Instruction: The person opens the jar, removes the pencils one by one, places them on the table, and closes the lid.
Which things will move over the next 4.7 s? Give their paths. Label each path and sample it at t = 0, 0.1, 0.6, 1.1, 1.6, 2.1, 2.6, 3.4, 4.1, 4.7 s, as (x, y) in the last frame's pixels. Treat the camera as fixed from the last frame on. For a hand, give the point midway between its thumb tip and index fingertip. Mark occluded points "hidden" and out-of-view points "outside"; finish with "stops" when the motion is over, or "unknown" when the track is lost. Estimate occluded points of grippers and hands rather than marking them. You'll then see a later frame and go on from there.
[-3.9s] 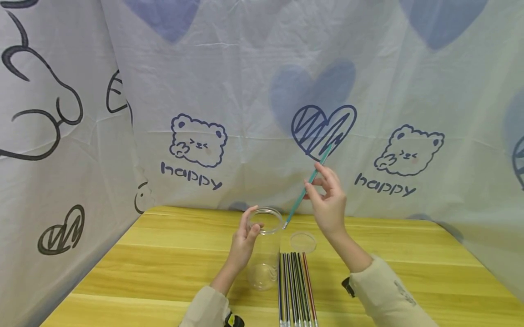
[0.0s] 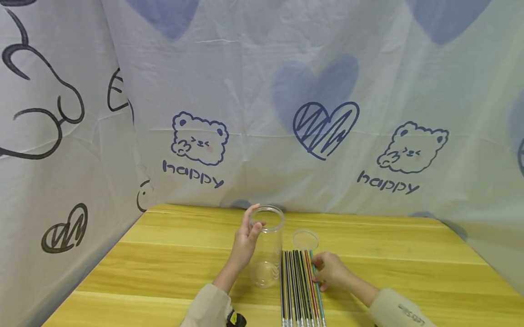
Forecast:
clear round jar lid: (305, 240) (305, 240) (305, 240) (305, 240) (305, 240) (305, 240) (305, 240) (324, 244) (329, 239) (316, 220)
left hand: (259, 209) (259, 210) (266, 218) (270, 231) (269, 234) (273, 234) (273, 231) (269, 242) stops
right hand: (308, 266) (308, 266) (307, 263) (307, 256) (310, 242) (310, 235) (311, 241) (324, 252) (326, 233) (312, 217)

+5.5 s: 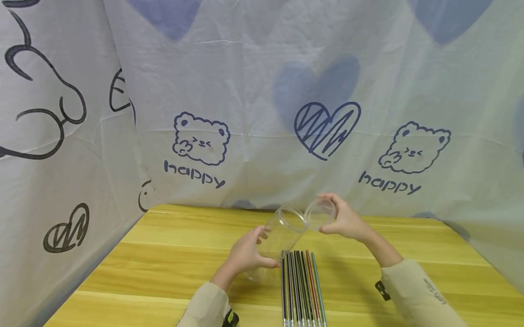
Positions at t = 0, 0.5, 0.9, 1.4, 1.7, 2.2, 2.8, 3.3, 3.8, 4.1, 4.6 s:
clear round jar lid: (321, 213) (316, 207) (299, 212) (292, 218) stops
right hand: (314, 210) (307, 202) (289, 209) (281, 211) (279, 213) stops

